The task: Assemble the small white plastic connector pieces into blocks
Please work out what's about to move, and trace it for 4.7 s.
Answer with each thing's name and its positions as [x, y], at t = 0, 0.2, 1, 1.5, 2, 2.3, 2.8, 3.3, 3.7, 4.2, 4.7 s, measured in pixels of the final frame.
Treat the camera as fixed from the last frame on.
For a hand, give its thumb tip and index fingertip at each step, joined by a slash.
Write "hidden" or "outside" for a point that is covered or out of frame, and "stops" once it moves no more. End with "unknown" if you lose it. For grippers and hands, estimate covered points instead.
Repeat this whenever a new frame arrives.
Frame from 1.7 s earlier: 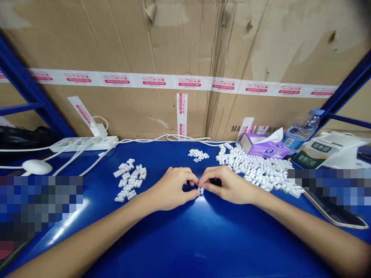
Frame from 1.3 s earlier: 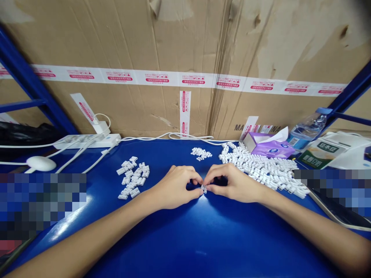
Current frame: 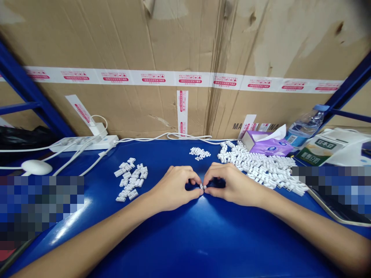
left hand: [201, 191]/[203, 189] [201, 190]/[203, 188] [201, 190]/[202, 188] [193, 175]/[196, 170] [195, 178]/[194, 163] [195, 176]/[199, 160] [187, 165]/[194, 167] [193, 174]/[195, 177] [203, 179]/[202, 180] [202, 180]/[200, 180] [203, 180]/[201, 183]
right hand: [207, 191]/[204, 190] [208, 191]/[204, 188] [207, 193]/[201, 183] [204, 197]/[200, 166] [201, 195]/[200, 167] [201, 195]/[200, 166] [201, 196]/[199, 167] [204, 192]/[203, 182] [201, 196]/[204, 186] stops

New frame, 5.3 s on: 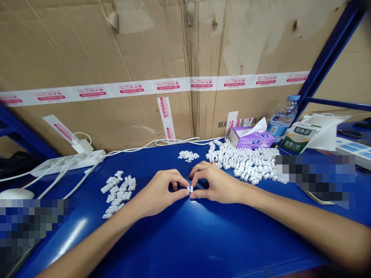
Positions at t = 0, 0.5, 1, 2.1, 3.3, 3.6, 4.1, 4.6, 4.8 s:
white plastic connector block: [190, 189] [190, 189] [189, 189] [189, 187] [219, 167] [205, 169] [179, 173] [151, 178] [160, 178]
left hand: [189, 191]/[192, 191] [186, 187]/[188, 180] [180, 181]/[178, 166] [182, 182]/[178, 167] [182, 183]/[179, 167] [168, 170]/[168, 162] [128, 181]/[135, 178] [151, 180]/[159, 179] [173, 186]/[181, 187]
right hand: [190, 199]/[192, 190] [190, 198]/[192, 188] [190, 198]/[190, 188] [189, 194]/[190, 167] [220, 170]/[217, 171] [214, 170]/[211, 167] [206, 176]/[205, 174] [204, 178]/[200, 172] [203, 179]/[197, 171]

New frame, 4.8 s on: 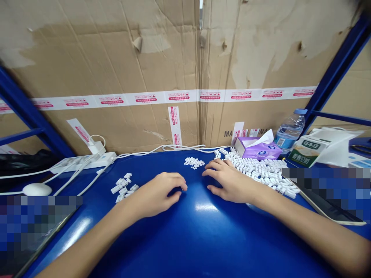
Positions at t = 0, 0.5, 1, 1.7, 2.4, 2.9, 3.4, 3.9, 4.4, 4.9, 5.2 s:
white plastic connector block: [167, 183] [188, 187] [192, 190] [192, 190] [193, 190] [193, 189] [193, 190] [195, 193] stops
left hand: [179, 191]/[187, 193] [188, 188]/[188, 185] [183, 184]/[184, 178] [192, 192]/[192, 188] [192, 192]/[193, 190] [193, 192]/[194, 189] [192, 192]/[194, 190] [194, 195]/[191, 198] [194, 195]/[194, 197] [193, 195]/[193, 197] [194, 195]/[196, 194]
right hand: [209, 186]/[202, 178] [205, 188]/[200, 183] [201, 193]/[194, 186] [204, 184]/[195, 180] [205, 177]/[194, 170] [206, 175]/[197, 176] [205, 178]/[198, 182] [198, 188]/[191, 194] [200, 191]/[193, 198] [199, 194]/[192, 197] [198, 192]/[195, 193]

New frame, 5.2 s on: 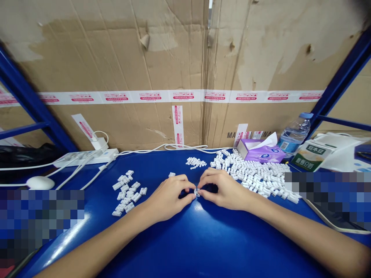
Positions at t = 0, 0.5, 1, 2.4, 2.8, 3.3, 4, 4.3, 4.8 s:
left hand: [195, 195]/[198, 194] [195, 195]/[198, 193] [191, 187]/[195, 180] [185, 180]/[191, 184] [190, 184]/[195, 184] [197, 189]/[200, 188] [197, 188]/[198, 190] [196, 189]/[198, 190] [197, 192]/[199, 190]
right hand: [199, 192]/[197, 193] [200, 194]/[198, 192] [200, 193]/[195, 176] [197, 201]/[196, 174] [197, 200]/[195, 177] [196, 200]/[196, 196] stops

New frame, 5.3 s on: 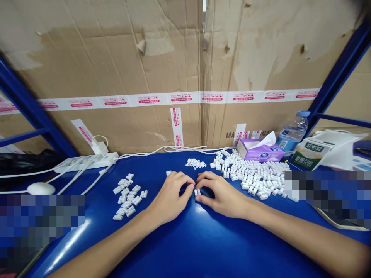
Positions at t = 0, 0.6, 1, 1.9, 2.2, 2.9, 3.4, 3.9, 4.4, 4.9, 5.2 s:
white plastic connector block: [197, 192] [198, 190] [198, 190] [199, 192] [213, 176] hidden hidden hidden hidden hidden hidden
white plastic connector block: [169, 173] [169, 173] [169, 173] [169, 173] [169, 173] [169, 173] [180, 181] [194, 190] stops
left hand: [192, 184]/[196, 189] [192, 192]/[190, 176] [190, 190]/[188, 175] [190, 191]/[187, 175] [190, 190]/[187, 175] [188, 188]/[188, 178] [181, 181]/[183, 184] [192, 193]/[195, 185] stops
right hand: [196, 198]/[195, 194] [195, 202]/[198, 174] [195, 203]/[199, 174] [199, 196]/[195, 194] [211, 181]/[211, 183] [219, 172]/[218, 174] [211, 173]/[212, 175] [203, 190]/[196, 181] [207, 178]/[202, 167] [210, 177]/[202, 163] [211, 176]/[201, 167]

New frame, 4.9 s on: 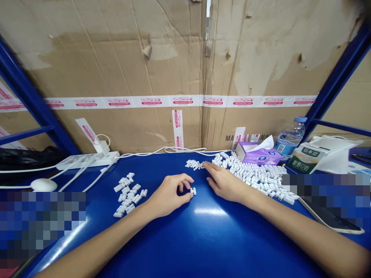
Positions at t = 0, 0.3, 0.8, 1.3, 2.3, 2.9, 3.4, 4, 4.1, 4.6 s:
left hand: [192, 194]/[195, 185] [192, 194]/[195, 186] [192, 195]/[194, 184] [193, 193]/[195, 191] [193, 195]/[196, 192] [192, 196]/[194, 193] stops
right hand: [208, 178]/[201, 164] [209, 178]/[200, 168] [211, 179]/[203, 180] [210, 181]/[203, 183] [209, 180]/[203, 184] [201, 193]/[196, 198] [197, 193]/[192, 196] [197, 192]/[193, 197] stops

